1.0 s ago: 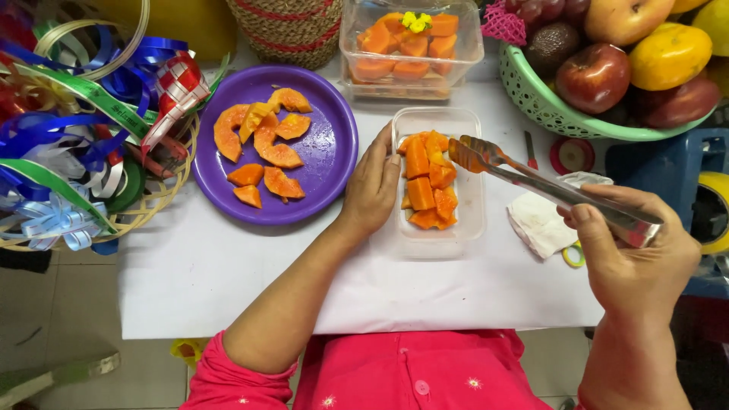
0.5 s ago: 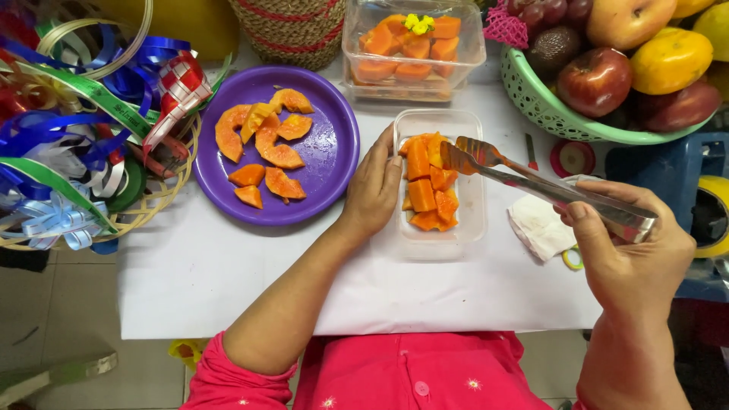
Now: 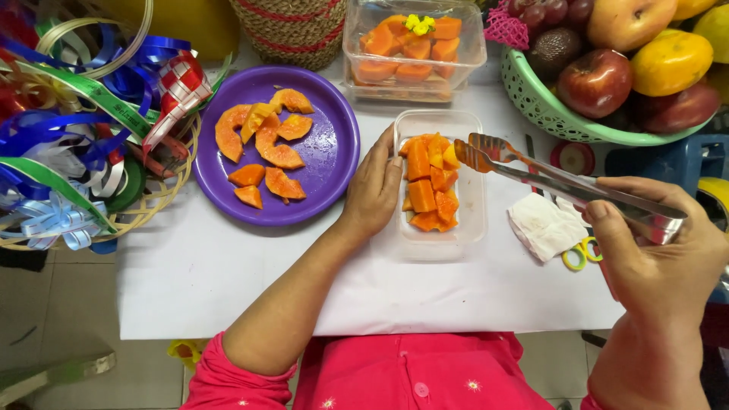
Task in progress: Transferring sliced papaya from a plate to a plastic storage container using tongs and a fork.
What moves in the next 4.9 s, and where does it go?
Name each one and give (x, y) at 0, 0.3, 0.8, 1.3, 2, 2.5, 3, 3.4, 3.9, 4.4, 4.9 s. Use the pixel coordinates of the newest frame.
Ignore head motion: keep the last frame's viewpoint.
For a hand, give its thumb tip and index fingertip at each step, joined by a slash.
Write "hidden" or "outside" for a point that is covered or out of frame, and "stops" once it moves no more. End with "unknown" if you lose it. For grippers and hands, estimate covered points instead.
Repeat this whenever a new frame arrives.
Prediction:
metal tongs: (567, 186) (550, 190) (543, 180) (548, 205) (570, 211) (550, 206) (566, 200) (552, 196) (553, 170) (528, 169) (541, 174)
yellowish papaya piece: (437, 151) (437, 151) (437, 151) (437, 160) (436, 172) (435, 177) stops
right hand: (595, 199)/(609, 185) (575, 198)/(586, 182) (567, 185)/(575, 175) (578, 216)/(590, 200) (614, 221)/(615, 204) (581, 220)/(586, 199) (601, 221)/(607, 193) (581, 220)/(592, 192) (580, 185)/(594, 170) (549, 187)/(562, 167) (563, 198)/(578, 176)

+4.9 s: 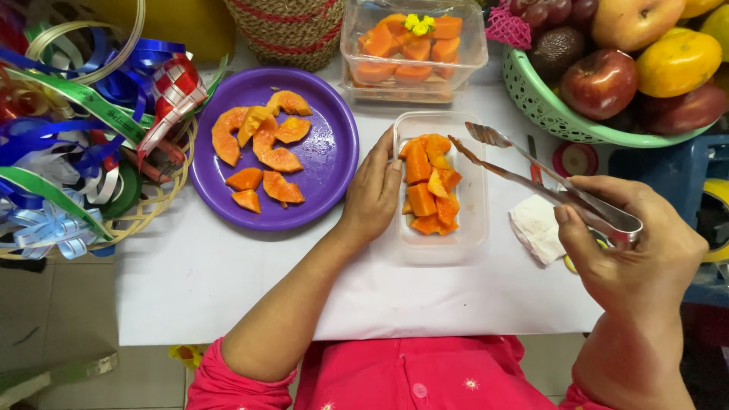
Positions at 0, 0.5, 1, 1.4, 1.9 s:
metal tongs: (543, 179) (574, 155) (527, 151) (530, 137) (560, 148)
right hand: (566, 204)/(582, 182) (604, 166)/(614, 149) (541, 166)/(546, 146) (547, 146)/(552, 119) (573, 166)/(580, 140)

